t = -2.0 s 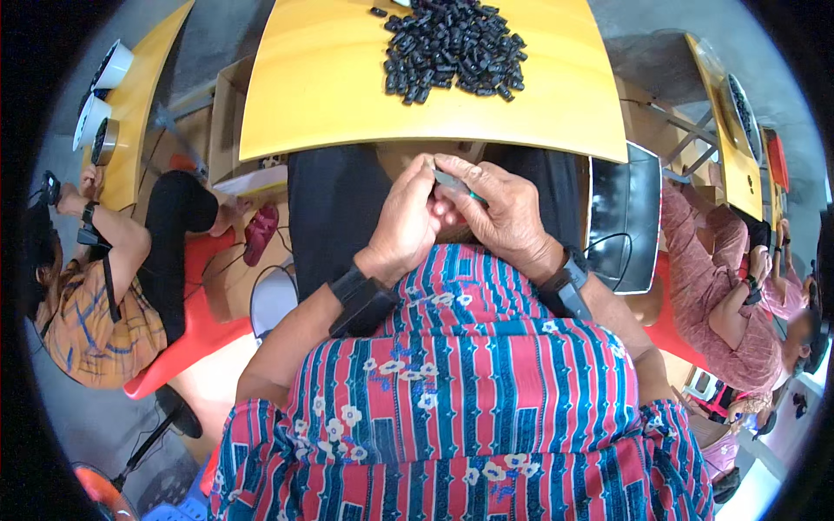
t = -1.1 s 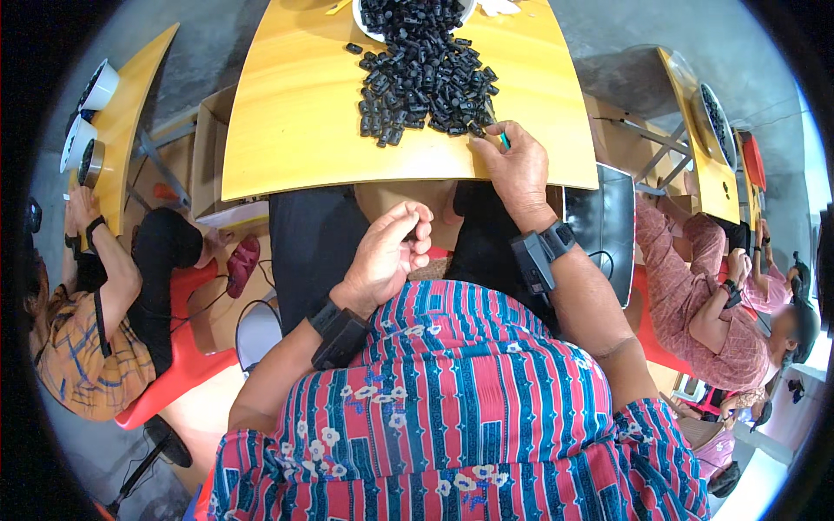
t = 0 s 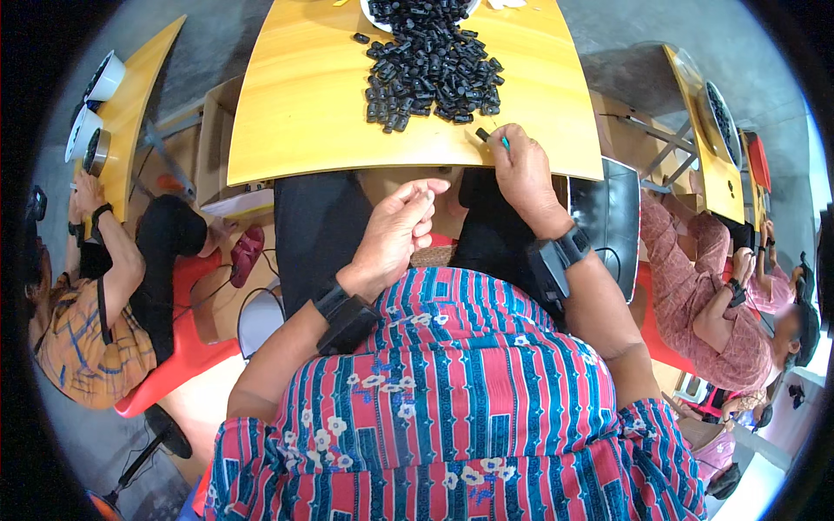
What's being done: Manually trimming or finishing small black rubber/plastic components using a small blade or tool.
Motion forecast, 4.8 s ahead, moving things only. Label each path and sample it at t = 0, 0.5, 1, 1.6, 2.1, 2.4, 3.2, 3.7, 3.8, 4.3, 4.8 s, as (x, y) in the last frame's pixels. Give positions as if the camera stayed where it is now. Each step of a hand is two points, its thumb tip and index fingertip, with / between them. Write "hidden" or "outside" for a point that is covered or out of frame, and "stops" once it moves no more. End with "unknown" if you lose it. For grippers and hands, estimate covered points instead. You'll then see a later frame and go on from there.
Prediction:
small knife with green handle: (504, 141) (459, 167) (485, 171) (469, 181) (467, 189) (419, 206) (415, 203) stops
small black plastic component: (483, 134) (433, 183) (432, 187) (438, 194) (413, 194) stops
left hand: (428, 191)/(444, 192) (427, 183)/(442, 174) (420, 187)/(438, 178) (422, 188)/(442, 179) (405, 177)/(422, 192) (395, 176)/(415, 199) (402, 185)/(417, 202) stops
right hand: (495, 143)/(500, 139) (446, 182)/(442, 193) (446, 202)/(450, 175) (438, 210)/(435, 175) (437, 199)/(441, 179) (424, 217)/(438, 210) (423, 215)/(436, 209) stops

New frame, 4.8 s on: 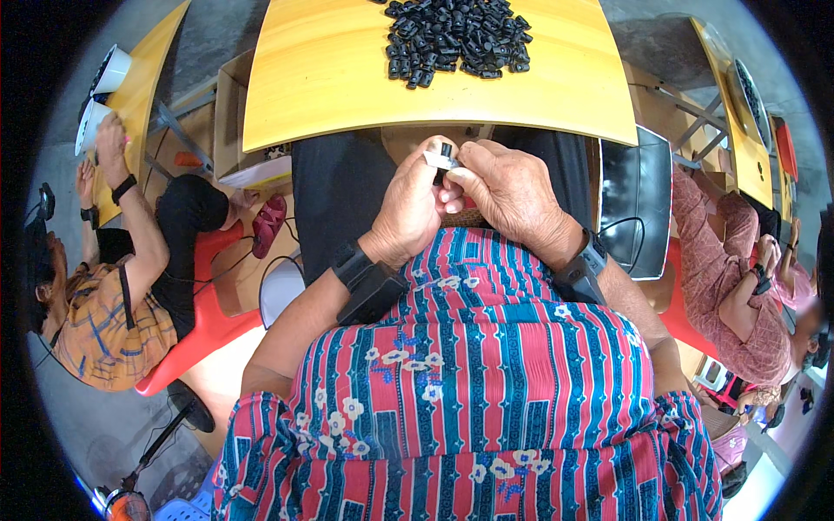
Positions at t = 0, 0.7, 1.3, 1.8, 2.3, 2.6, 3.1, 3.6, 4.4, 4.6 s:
small knife with green handle: (443, 162) (442, 162) (444, 163) (443, 163) (468, 171) (454, 179) (457, 163) (447, 167) stops
right hand: (457, 174)/(463, 166) (453, 175)/(460, 165) (455, 175)/(464, 167) (457, 178)/(464, 174) (456, 185)/(451, 144) (455, 193)/(443, 146) (456, 184)/(463, 168) (451, 183)/(470, 175) stops

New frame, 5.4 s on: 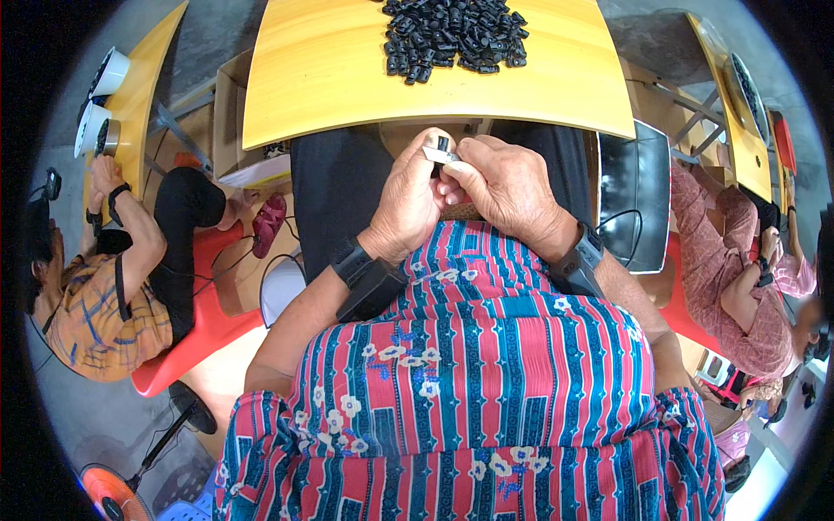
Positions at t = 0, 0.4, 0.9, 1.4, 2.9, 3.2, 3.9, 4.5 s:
small knife with green handle: (443, 156) (443, 155) (438, 152) (434, 149) hidden (499, 157) (489, 148) (461, 173)
small black plastic component: (443, 145) (442, 145) (441, 144) (436, 143) (445, 153) (443, 153) (440, 154) (431, 157)
right hand: (450, 167)/(467, 168) (449, 165)/(465, 169) (448, 164)/(460, 168) (443, 157)/(459, 169) (480, 141)/(474, 155) (463, 157)/(459, 137) (466, 155)/(467, 155) (460, 175)/(442, 147)

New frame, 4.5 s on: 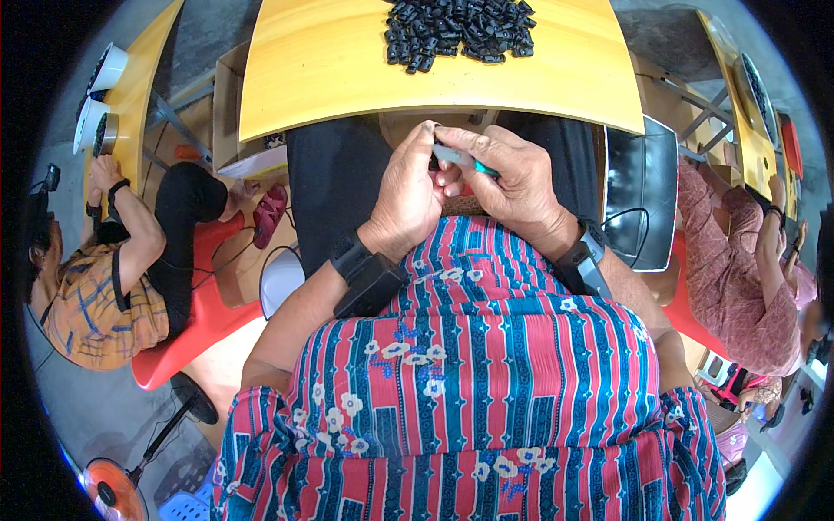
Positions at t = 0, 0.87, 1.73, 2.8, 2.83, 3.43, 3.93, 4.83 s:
small knife with green handle: (465, 160) (501, 148) (467, 155) (485, 137) (486, 139) (500, 134) (515, 68) (507, 66)
small black plastic component: (434, 143) (444, 138) (441, 137) (457, 136) (456, 137) (440, 157) (439, 169) hidden
left hand: (425, 124)/(446, 137) (428, 124)/(448, 144) (432, 126)/(458, 136) (433, 127)/(461, 136) (434, 128)/(461, 137) (429, 137)/(454, 142) (443, 143)/(450, 149) (445, 137)/(457, 138)
right hand: (464, 163)/(446, 133) (465, 155)/(463, 117) (459, 159)/(451, 128) (457, 159)/(448, 127) (456, 159)/(449, 128) (466, 145)/(469, 112) (512, 79)/(511, 64) (508, 76)/(515, 73)

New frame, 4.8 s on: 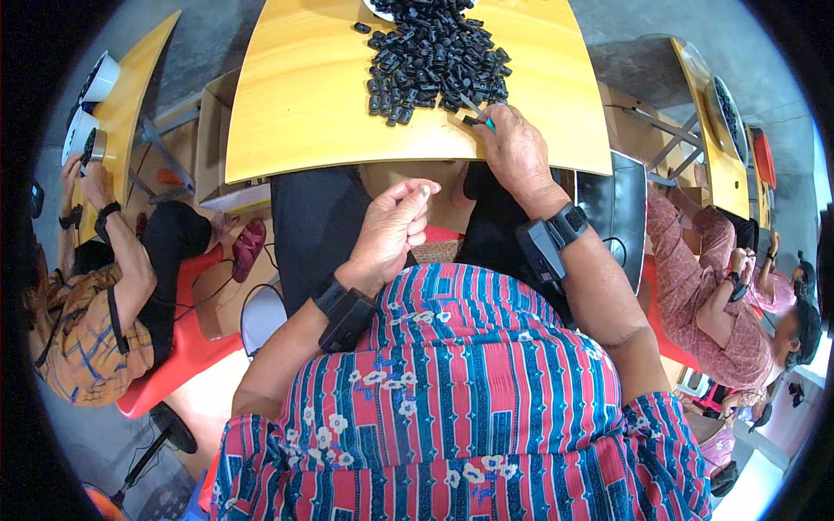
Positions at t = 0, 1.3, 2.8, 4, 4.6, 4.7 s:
small knife with green handle: (482, 116) (459, 172) (423, 194) stops
small black plastic component: (470, 121) (426, 184) (407, 187) (414, 191) stops
left hand: (423, 190)/(433, 191) (414, 180)/(426, 184) (396, 177)/(411, 187) (406, 186)/(418, 190) stops
right hand: (483, 127)/(490, 122) (432, 203)/(426, 167) (426, 210)/(440, 200) stops

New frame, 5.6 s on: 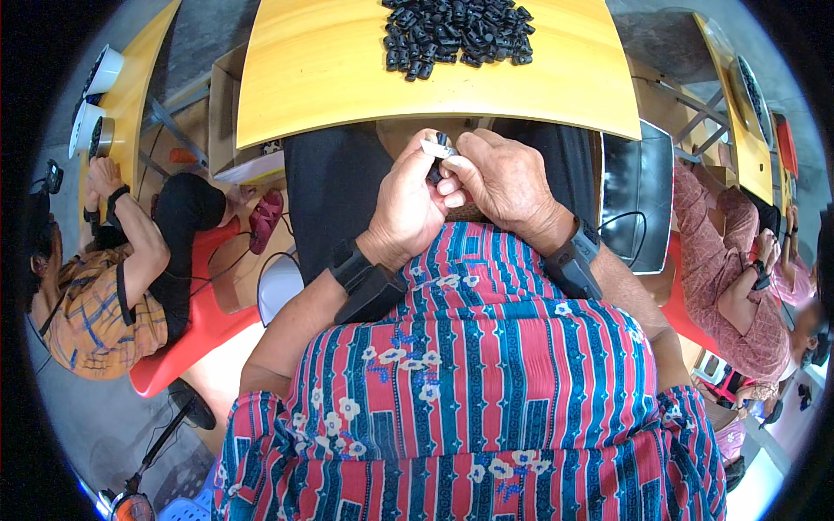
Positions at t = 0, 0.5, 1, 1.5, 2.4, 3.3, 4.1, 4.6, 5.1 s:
small knife with green handle: (440, 151) (440, 152) (438, 153) (456, 130) (462, 161) (438, 146) stops
right hand: (449, 162)/(462, 156) (449, 167)/(463, 158) (448, 163)/(461, 159) (469, 144)/(459, 159) (457, 164)/(448, 140) (444, 159)/(462, 151) stops

